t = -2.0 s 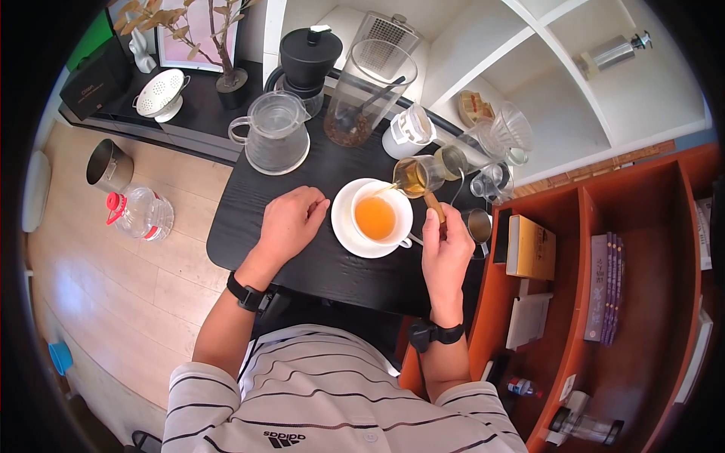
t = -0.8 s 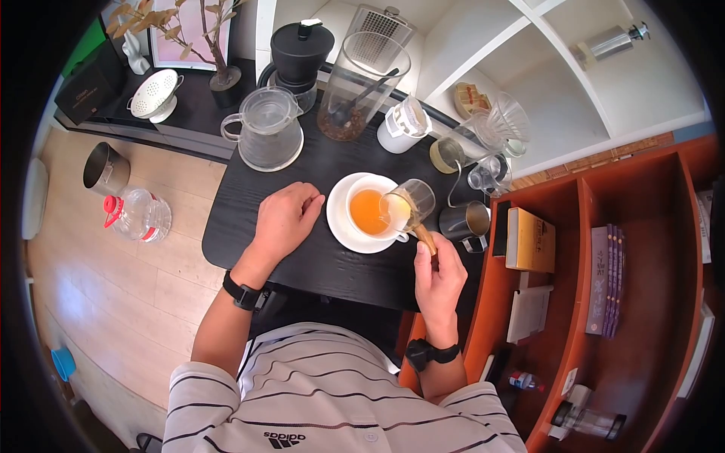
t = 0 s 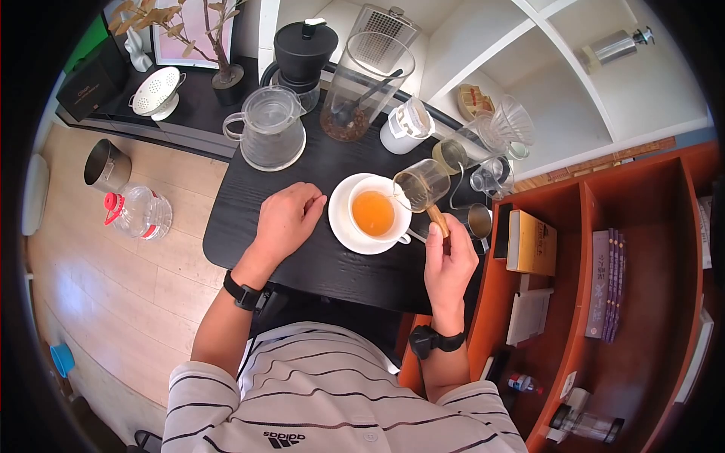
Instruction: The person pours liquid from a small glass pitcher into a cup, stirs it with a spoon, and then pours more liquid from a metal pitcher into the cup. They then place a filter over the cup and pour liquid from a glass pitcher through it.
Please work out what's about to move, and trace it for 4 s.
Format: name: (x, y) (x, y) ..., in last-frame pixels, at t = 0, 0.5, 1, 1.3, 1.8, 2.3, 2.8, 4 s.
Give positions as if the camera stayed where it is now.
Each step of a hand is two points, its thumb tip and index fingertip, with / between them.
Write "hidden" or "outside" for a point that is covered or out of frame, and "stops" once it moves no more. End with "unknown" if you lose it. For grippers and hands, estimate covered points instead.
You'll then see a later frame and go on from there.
small glass pitcher with wooden handle: (423, 186) (426, 196) (417, 203) (412, 202) (442, 181) (429, 175) stops
right hand: (432, 224)/(441, 213) (434, 236)/(444, 222) (430, 240)/(440, 224) (427, 240)/(436, 224) (457, 209)/(440, 209) (444, 196)/(426, 198) (447, 231)/(436, 229) (496, 252)/(487, 251)

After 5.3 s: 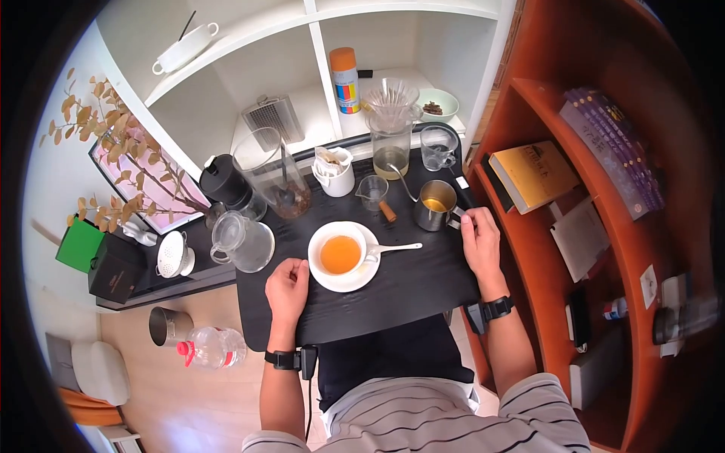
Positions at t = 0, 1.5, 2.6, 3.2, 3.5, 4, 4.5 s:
left hand: (303, 262)/(301, 267) (316, 250)/(317, 253) (316, 252)/(317, 257) stops
right hand: (464, 215)/(466, 216) (428, 250)/(433, 246) (432, 248)/(440, 247) (461, 218)/(469, 215) (456, 219)/(458, 215) (459, 218)/(463, 215) (462, 211)/(459, 215)

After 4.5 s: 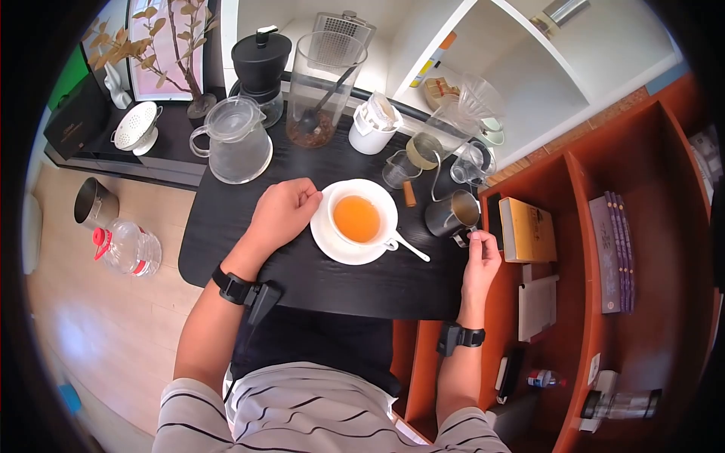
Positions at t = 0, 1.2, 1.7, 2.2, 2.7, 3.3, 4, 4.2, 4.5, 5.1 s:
metal gooseneck pitcher: (453, 214) (452, 214) (450, 214) (456, 230) (460, 242) (470, 253) (477, 255) (476, 255) (472, 254) (455, 233)
left hand: (318, 196)/(310, 203) (326, 177)/(320, 183) stops
right hand: (475, 233)/(470, 235) (476, 233)/(459, 238) (478, 233)/(464, 245) (483, 250)/(476, 272) (488, 265)/(479, 284) (511, 264)/(513, 287) (522, 261)/(531, 286) (520, 261)/(531, 285) (517, 259)/(528, 283) (502, 241)/(511, 268)

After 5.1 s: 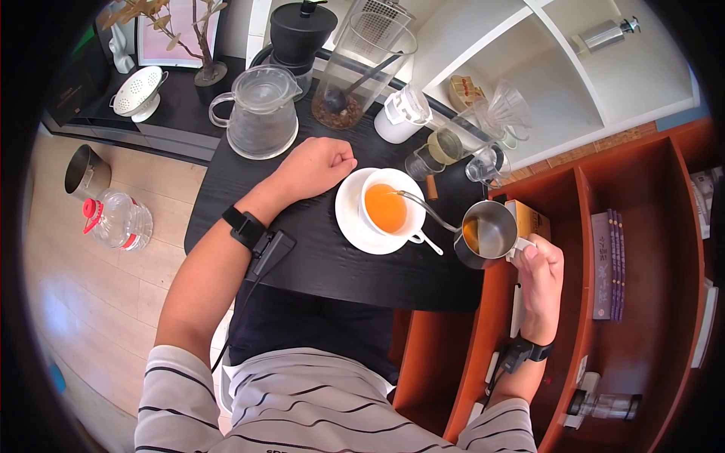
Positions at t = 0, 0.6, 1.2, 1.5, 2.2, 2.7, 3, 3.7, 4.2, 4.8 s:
metal gooseneck pitcher: (486, 233) (501, 236) (489, 255) (477, 236) (474, 219) (486, 222) (491, 229) (497, 257) (482, 252) (485, 249)
right hand: (526, 245)/(529, 270) (538, 245)/(541, 272) (529, 263)/(533, 286) (518, 246)/(520, 271) (513, 228)/(519, 255) (522, 229)/(527, 259) (528, 235)/(533, 264) (533, 264)/(538, 289) (522, 260)/(521, 283) (522, 264)/(517, 285)

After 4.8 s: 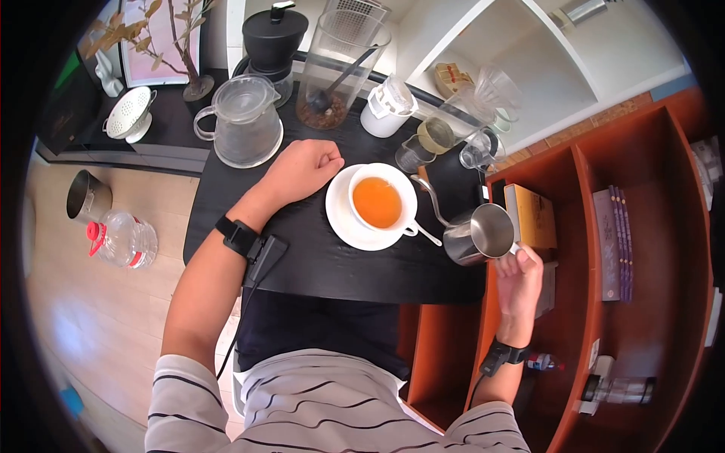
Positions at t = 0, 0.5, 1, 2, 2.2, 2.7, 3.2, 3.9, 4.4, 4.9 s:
metal gooseneck pitcher: (480, 236) (476, 217) (468, 204) stops
left hand: (340, 163)/(332, 165) (339, 161)/(333, 167) (341, 161)/(335, 169) (331, 168)/(329, 174) (333, 168)/(329, 175) (331, 169)/(328, 175) (330, 174)/(328, 178) stops
right hand: (520, 248)/(517, 270) (499, 237)/(493, 254) (494, 224)/(481, 234) (504, 228)/(488, 231) (503, 228)/(487, 233) (501, 227)/(488, 230) (502, 225)/(488, 227) (498, 223)/(488, 223) (486, 222)/(485, 222) (481, 222)/(485, 222)

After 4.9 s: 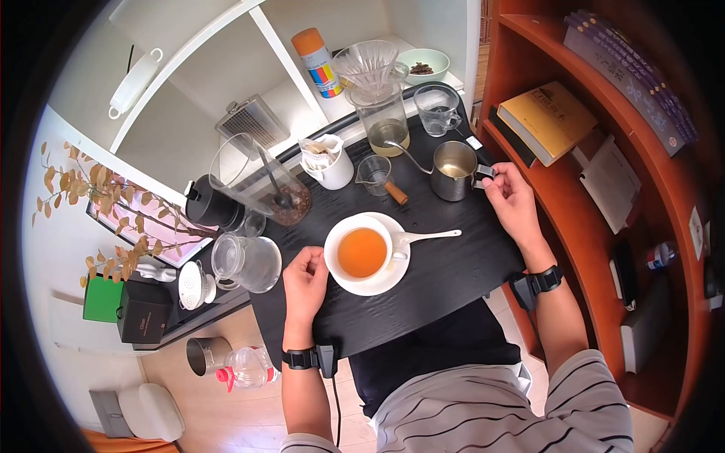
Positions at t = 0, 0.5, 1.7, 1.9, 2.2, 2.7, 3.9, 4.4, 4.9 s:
small glass pitcher with wooden handle: (375, 177) (375, 177) (375, 177) (375, 177) (375, 177) (375, 177) (389, 189) stops
right hand: (484, 181)/(490, 174) (484, 180)/(490, 174) (484, 181)/(490, 175) (484, 181)/(490, 174) (487, 179)/(494, 170) (475, 200)/(488, 207) (417, 214)/(432, 216) (422, 222)/(436, 218) (430, 235)/(439, 224)

